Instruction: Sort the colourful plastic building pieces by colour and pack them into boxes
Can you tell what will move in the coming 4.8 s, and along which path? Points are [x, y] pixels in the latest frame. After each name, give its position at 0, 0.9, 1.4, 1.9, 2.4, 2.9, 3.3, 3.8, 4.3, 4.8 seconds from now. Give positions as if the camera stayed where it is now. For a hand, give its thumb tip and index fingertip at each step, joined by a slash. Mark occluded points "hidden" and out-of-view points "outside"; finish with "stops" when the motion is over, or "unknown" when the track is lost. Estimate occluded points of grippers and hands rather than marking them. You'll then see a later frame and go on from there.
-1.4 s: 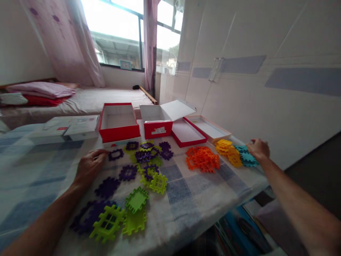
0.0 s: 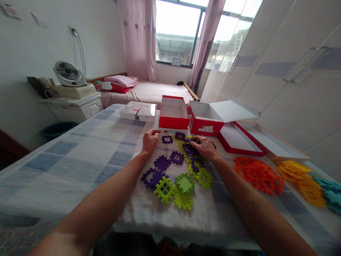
purple building piece: [191, 140] [195, 135] [176, 147] [176, 147] hidden hidden hidden hidden hidden hidden
purple lattice piece: [189, 149] [189, 149] [191, 147] [193, 140] [173, 144] hidden hidden hidden hidden hidden
left hand: [157, 134]/[161, 132] [159, 135]/[163, 134] [173, 141]/[172, 137] [169, 141]/[171, 139] [164, 132]/[168, 134] [180, 148]/[180, 140] [178, 154]/[179, 148] [180, 158]/[182, 146] [180, 160]/[183, 146] [167, 136]/[169, 134]
right hand: [191, 142]/[191, 139] [192, 138]/[195, 131] [190, 152]/[189, 145] [194, 139]/[194, 140] [176, 143]/[176, 144] [204, 140]/[203, 134] [211, 153]/[207, 143] [212, 156]/[207, 144] [209, 152]/[206, 140] [211, 147]/[211, 140]

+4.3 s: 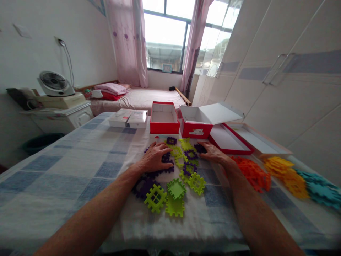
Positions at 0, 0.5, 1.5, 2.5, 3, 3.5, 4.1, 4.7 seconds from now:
purple ring piece: [191, 154] [191, 154] hidden [196, 151] [155, 149] hidden hidden hidden
lime green building piece: hidden hidden hidden [170, 144] [177, 143] [183, 142] [195, 144] hidden
left hand: [172, 165]/[174, 151] [158, 142]/[160, 139] [148, 135]/[154, 138] [143, 132]/[152, 136] stops
right hand: [201, 155]/[197, 142] [202, 150]/[202, 143] [173, 138]/[174, 139] [195, 154]/[191, 145] [158, 151]/[157, 143] [184, 149]/[180, 146] [191, 162]/[184, 158] [188, 170]/[184, 159]

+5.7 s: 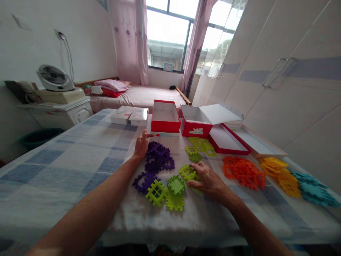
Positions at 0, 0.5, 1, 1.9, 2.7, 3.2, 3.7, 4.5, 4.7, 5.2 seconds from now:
lime green lattice piece: [193, 176] [190, 171] [195, 152] hidden hidden hidden hidden hidden hidden hidden
lime green window piece: [157, 192] [157, 192] [157, 192] [157, 192] [184, 165] hidden hidden hidden hidden hidden
purple solid square piece: [149, 182] [149, 182] [149, 182] [149, 182] [149, 182] [149, 182] [162, 167] hidden hidden hidden
teal solid square piece: hidden hidden hidden hidden [152, 193] [152, 193] [152, 193] [148, 190] [156, 183] hidden
right hand: [189, 181]/[189, 166] [189, 177]/[190, 163] [191, 154]/[191, 146] [196, 142]/[197, 134] [187, 172]/[181, 156] [158, 189]/[156, 172] [167, 167]/[165, 168] [147, 198]/[146, 176] [154, 186]/[150, 172] [205, 160]/[201, 156]

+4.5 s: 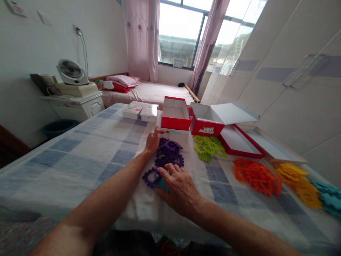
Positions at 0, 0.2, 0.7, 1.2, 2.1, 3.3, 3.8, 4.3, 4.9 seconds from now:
teal solid square piece: [162, 184] [169, 179] hidden hidden hidden hidden hidden hidden hidden
bunch of yellow pieces: [290, 172] [290, 172] [290, 172] [290, 172] [290, 172] [290, 172] [290, 172] [284, 167] [296, 164]
left hand: [157, 124]/[165, 133] [157, 125]/[165, 133] [157, 126]/[163, 133] [156, 126]/[162, 133] [250, 213]/[253, 219] [243, 211]/[240, 215] [244, 215]/[244, 219] [241, 212]/[243, 217] [242, 212]/[244, 217]
right hand: [157, 192]/[157, 171] [164, 181]/[161, 167] [218, 161]/[213, 156] unknown

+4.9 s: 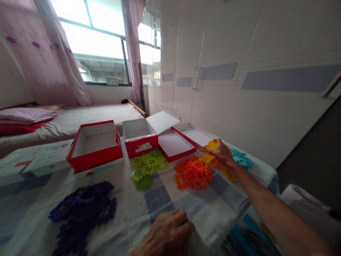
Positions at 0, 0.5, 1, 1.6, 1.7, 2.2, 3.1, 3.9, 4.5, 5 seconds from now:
bunch of yellow pieces: [212, 146] [205, 139] [197, 138] [197, 138] [197, 138] [197, 138] [197, 138] hidden hidden hidden
bunch of yellow pieces: [208, 159] [208, 159] [206, 153] [205, 154] [204, 154] [204, 154] [203, 151] [202, 133] [196, 138] [196, 138]
right hand: [207, 149]/[213, 141] [203, 123]/[212, 120] [209, 162]/[209, 151] [209, 162]/[207, 154] [210, 162]/[207, 155] [216, 155]/[212, 152] [198, 155]/[207, 147] [207, 129]/[211, 129] [214, 165]/[213, 159] [212, 163]/[211, 160]

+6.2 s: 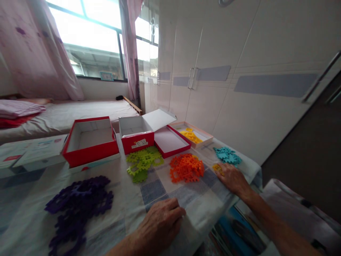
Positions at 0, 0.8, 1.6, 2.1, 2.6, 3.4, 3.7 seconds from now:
red box lid: [170, 140] [170, 140] [170, 140] [170, 140] [171, 140] [182, 135] [207, 127]
right hand: [216, 170]/[216, 166] [196, 158]/[194, 158] [203, 140]/[202, 140] [184, 153]/[177, 151] [177, 150]/[175, 152] [194, 146]/[193, 144] [223, 142]/[226, 137]

